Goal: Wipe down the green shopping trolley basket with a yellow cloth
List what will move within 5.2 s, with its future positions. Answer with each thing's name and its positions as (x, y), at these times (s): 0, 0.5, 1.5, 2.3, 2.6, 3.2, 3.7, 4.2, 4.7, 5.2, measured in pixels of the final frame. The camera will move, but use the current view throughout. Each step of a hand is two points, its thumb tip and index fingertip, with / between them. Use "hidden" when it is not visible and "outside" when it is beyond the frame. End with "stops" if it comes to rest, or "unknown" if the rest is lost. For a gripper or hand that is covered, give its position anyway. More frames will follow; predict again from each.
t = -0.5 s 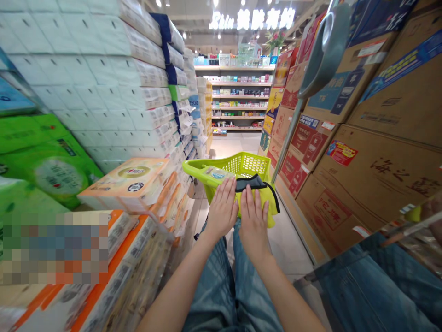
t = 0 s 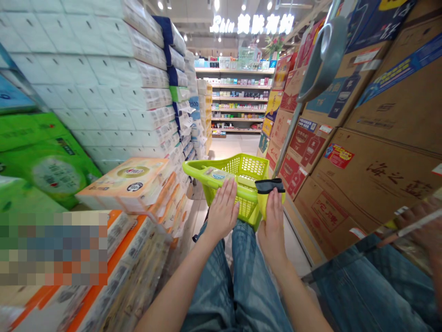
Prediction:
yellow cloth with dark trim: (270, 196) (258, 197) (256, 196) (253, 200) (255, 197) (254, 197) (275, 196) (257, 196) (260, 197) (276, 196)
right hand: (267, 220)/(272, 192) (251, 217)/(242, 195) (248, 215)/(241, 192) (248, 223)/(242, 199) (248, 218)/(241, 195) (247, 218)/(242, 195) (272, 223)/(275, 197) (250, 217)/(242, 193) (252, 217)/(252, 194) (274, 222)/(278, 196)

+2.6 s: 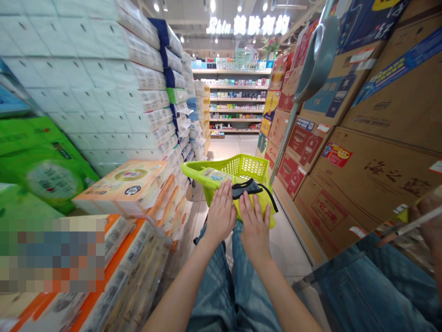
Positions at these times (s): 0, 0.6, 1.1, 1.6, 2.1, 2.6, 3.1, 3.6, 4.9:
yellow cloth with dark trim: (254, 198) (253, 199) (274, 197) (256, 197) (259, 199) (276, 197) (252, 198) (269, 196) (254, 198)
right hand: (248, 219)/(240, 197) (247, 220)/(241, 196) (272, 224)/(275, 198) (250, 219)/(241, 195) (252, 219)/(251, 196) (274, 223)/(277, 196) (242, 220)/(237, 198) (264, 220)/(264, 195) (248, 218)/(241, 197)

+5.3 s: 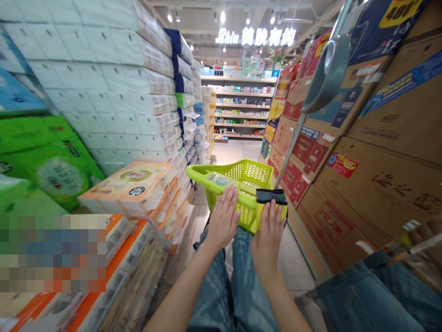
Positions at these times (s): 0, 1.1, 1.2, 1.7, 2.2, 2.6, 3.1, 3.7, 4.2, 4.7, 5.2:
yellow cloth with dark trim: (271, 205) (259, 205) (265, 209) (259, 205) (275, 208) (259, 205) (279, 205) (261, 206) (264, 211) (275, 207) (256, 202)
right hand: (263, 229)/(268, 204) (253, 228)/(247, 204) (262, 230)/(256, 205) (252, 227)/(248, 202) (275, 236)/(271, 207) (252, 227)/(246, 201) (277, 235)/(278, 204) (256, 230)/(248, 203) (260, 233)/(254, 206) (272, 235)/(270, 205) (244, 223)/(239, 199)

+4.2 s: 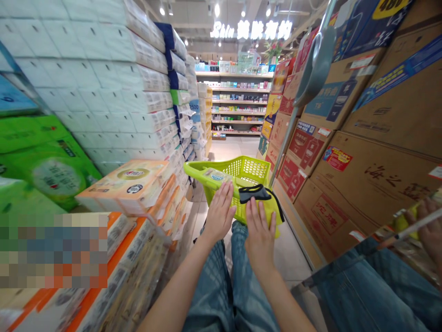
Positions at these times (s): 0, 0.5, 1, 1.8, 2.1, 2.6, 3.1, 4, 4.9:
yellow cloth with dark trim: (260, 204) (270, 199) (252, 195) (251, 197) (269, 199) (254, 195) (276, 200) (271, 200) (266, 199)
right hand: (256, 225)/(250, 199) (268, 226)/(265, 198) (241, 216)/(235, 193) (241, 218)/(235, 196) (265, 225)/(264, 198) (242, 214)/(240, 192) (271, 229)/(273, 202) (266, 225)/(267, 200) (259, 221)/(259, 197)

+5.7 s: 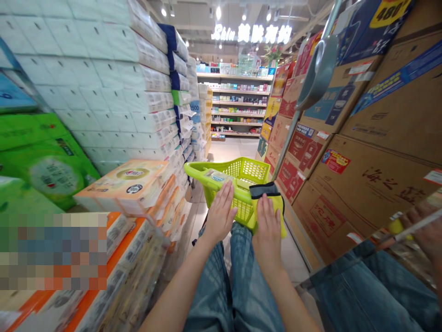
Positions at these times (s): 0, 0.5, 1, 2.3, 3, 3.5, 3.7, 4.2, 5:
yellow cloth with dark trim: (267, 200) (261, 200) (256, 198) (276, 203) (269, 205) (260, 207) (269, 204) (256, 198) (270, 201)
right hand: (262, 224)/(260, 196) (258, 217)/(246, 196) (248, 218)/(242, 194) (272, 229)/(272, 205) (266, 228)/(263, 208) (257, 227)/(247, 206) (267, 229)/(264, 209) (250, 221)/(242, 197) (264, 227)/(265, 200)

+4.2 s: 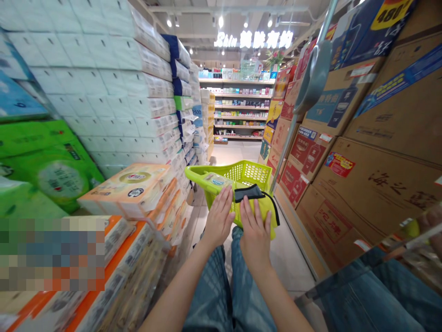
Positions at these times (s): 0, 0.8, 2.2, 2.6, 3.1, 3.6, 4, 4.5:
yellow cloth with dark trim: (255, 203) (269, 206) (252, 203) (270, 205) (254, 205) (257, 202) (262, 211) (253, 203)
right hand: (249, 226)/(240, 201) (264, 232)/(264, 205) (242, 222)/(235, 200) (264, 231)/(265, 208) (247, 224)/(239, 202) (248, 219)/(239, 196) (259, 232)/(249, 207) (248, 225)/(235, 204)

